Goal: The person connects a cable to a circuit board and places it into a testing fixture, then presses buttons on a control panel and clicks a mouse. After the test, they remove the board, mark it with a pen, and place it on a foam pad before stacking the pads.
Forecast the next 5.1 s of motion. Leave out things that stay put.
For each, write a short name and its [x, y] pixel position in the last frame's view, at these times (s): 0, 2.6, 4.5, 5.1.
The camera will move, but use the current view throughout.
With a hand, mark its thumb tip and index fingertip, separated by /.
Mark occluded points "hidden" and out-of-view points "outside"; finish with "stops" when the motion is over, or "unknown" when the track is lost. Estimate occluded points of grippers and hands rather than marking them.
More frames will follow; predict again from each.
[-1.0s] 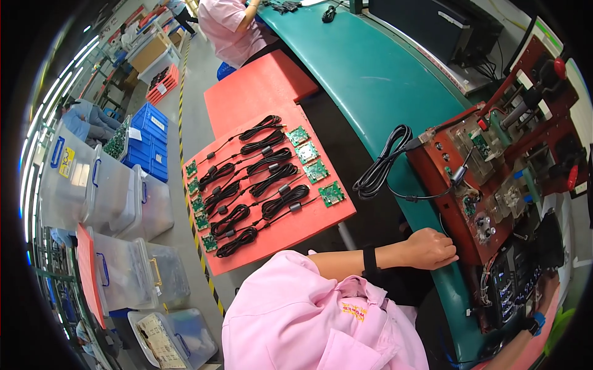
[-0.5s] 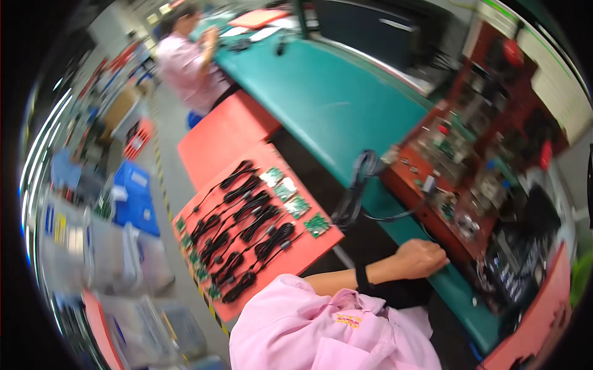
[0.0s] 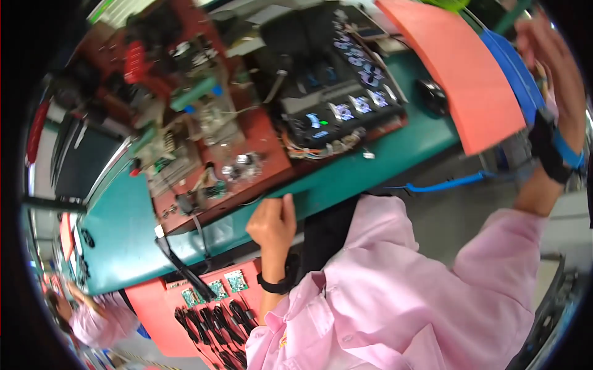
black throttle control lever: [298, 35] [298, 35] [280, 56] [302, 31]
right hand: [527, 29]/[514, 35] [330, 101]/[329, 40] [243, 30]/[258, 29] [285, 13]/[297, 17]

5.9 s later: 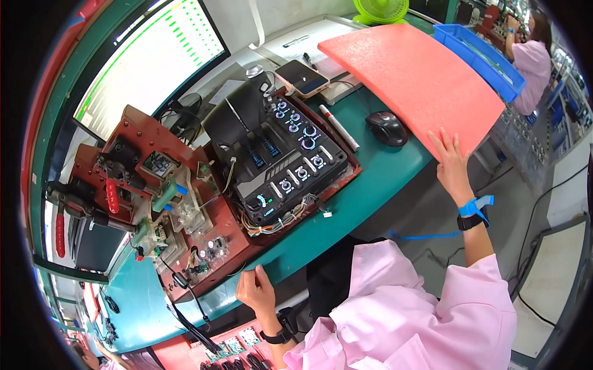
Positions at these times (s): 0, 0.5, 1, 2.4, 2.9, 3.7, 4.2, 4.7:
black computer mouse: [386, 129] [386, 129] [383, 130] [393, 125] [401, 117] [385, 114] [381, 117] [377, 119]
left hand: [258, 266]/[258, 278] [257, 264]/[258, 277] [262, 265]/[262, 280] [262, 262]/[262, 276] [270, 251]/[267, 264] [265, 245]/[264, 256] [265, 244]/[264, 254] [259, 256]/[259, 271]
right hand: [449, 166]/[432, 132] [445, 147]/[435, 121] [382, 135]/[378, 118] [393, 130]/[389, 116] [397, 114]/[393, 103] [383, 107]/[380, 95] unknown

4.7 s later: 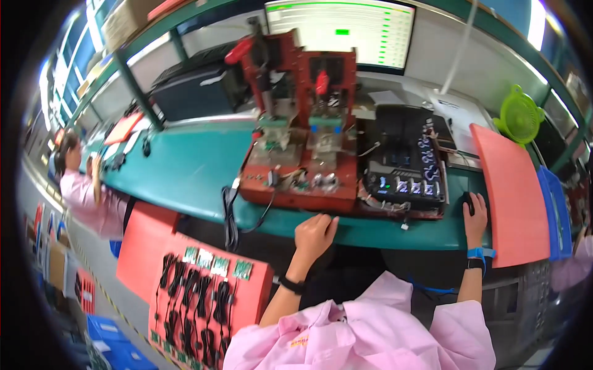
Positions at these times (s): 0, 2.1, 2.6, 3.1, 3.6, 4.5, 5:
green circuit board with coiled black cable: [267, 205] [267, 205] [267, 205] [267, 205] [267, 205] [282, 223] [299, 212]
left hand: [338, 219]/[327, 228] [337, 226]/[327, 235] [337, 226]/[327, 235] [335, 225]/[325, 235] [308, 221]/[302, 228] [232, 197]/[228, 171] outside
right hand: [468, 205]/[474, 195] [471, 214]/[475, 202] [471, 214]/[476, 202] [472, 214]/[476, 202] [474, 212]/[478, 201] [290, 259]/[275, 238] [321, 264]/[301, 238]

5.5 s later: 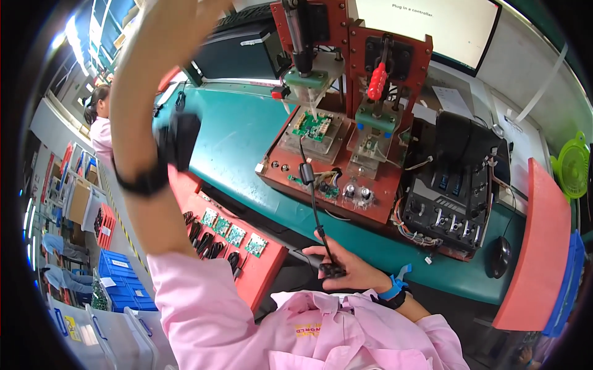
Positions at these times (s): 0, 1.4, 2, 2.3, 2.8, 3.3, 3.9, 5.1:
green circuit board with coiled black cable: [315, 213] [313, 264] [270, 217] [198, 230] [200, 230] [207, 228] [202, 233] [193, 236]
green circuit board with coiled black cable: [182, 231] [182, 231] [182, 231] [182, 231] [182, 231] [183, 219] [182, 226] [182, 226]
left hand: [290, 3]/outside [287, 268]/[266, 255] [303, 282]/[296, 259] [200, 295]/[191, 285] [182, 260]/[179, 259] [191, 216]/[186, 210] [176, 272]/[177, 261] [179, 271]/[174, 261]
right hand: [328, 273]/[326, 223] [294, 263]/[292, 243] [146, 191]/[138, 161] [171, 163]/[170, 147] [216, 185]/[217, 187] [216, 187]/[216, 188] [216, 189]/[216, 184] [211, 204]/[210, 196]

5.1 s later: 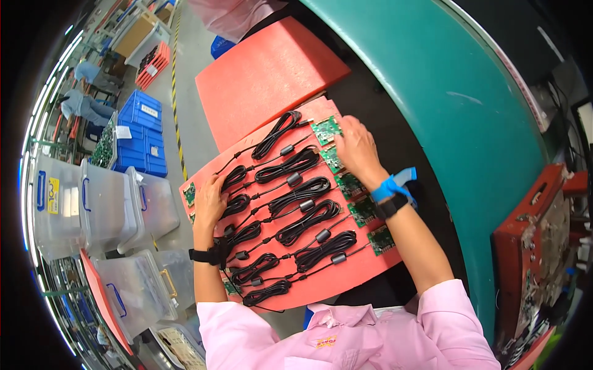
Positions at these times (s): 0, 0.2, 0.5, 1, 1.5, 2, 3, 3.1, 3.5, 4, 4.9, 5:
white marker pen with red tip: hidden hidden hidden [512, 348] [488, 350] [443, 349] [406, 236] [402, 235] [403, 206] [386, 193] [352, 133] [351, 133]
white marker cap: hidden hidden hidden [526, 341] [484, 348] [403, 343] [365, 308] [361, 306] [323, 281] [315, 274] stops
left hand: [224, 195]/[222, 177] [229, 202]/[228, 186] [310, 231]/[311, 224] [473, 330]/[466, 323] [487, 333]/[484, 320] [405, 369]/[400, 356] [368, 314]/[357, 311] [364, 311]/[353, 308] [333, 282]/[323, 281] [327, 272]/[318, 273] [322, 267]/[318, 270] [322, 267]/[318, 270]
right hand: [336, 139]/[339, 126] [349, 207]/[351, 199] [445, 331]/[451, 322] [502, 366]/[505, 365] outside [449, 369]/[443, 365] [394, 233]/[400, 240] [391, 232]/[397, 239] [388, 203]/[395, 210] [367, 190]/[377, 196] [336, 129]/[351, 133] [335, 129]/[350, 132]

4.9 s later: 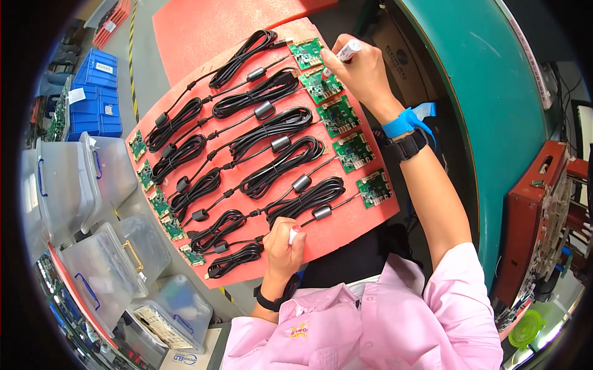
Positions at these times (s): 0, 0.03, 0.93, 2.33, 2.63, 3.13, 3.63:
white marker pen with red tip: [341, 57] [340, 57] [294, 18] [145, 226] [159, 236] [126, 204] [105, 196]
white marker cap: [294, 236] [293, 235] [289, 249] [262, 238] [265, 235] [270, 230] [268, 229]
left hand: [302, 228]/[296, 232] [301, 228]/[295, 232] [291, 246]/[282, 246] [253, 248]/[236, 240] [259, 243]/[240, 231] [260, 237]/[248, 231] [261, 234]/[249, 231]
right hand: [321, 50]/[339, 58] [321, 50]/[338, 57] [258, 17]/[277, 23] [145, 226]/[151, 218] [157, 234]/[162, 228] [129, 205]/[138, 198] [111, 196]/[121, 187]

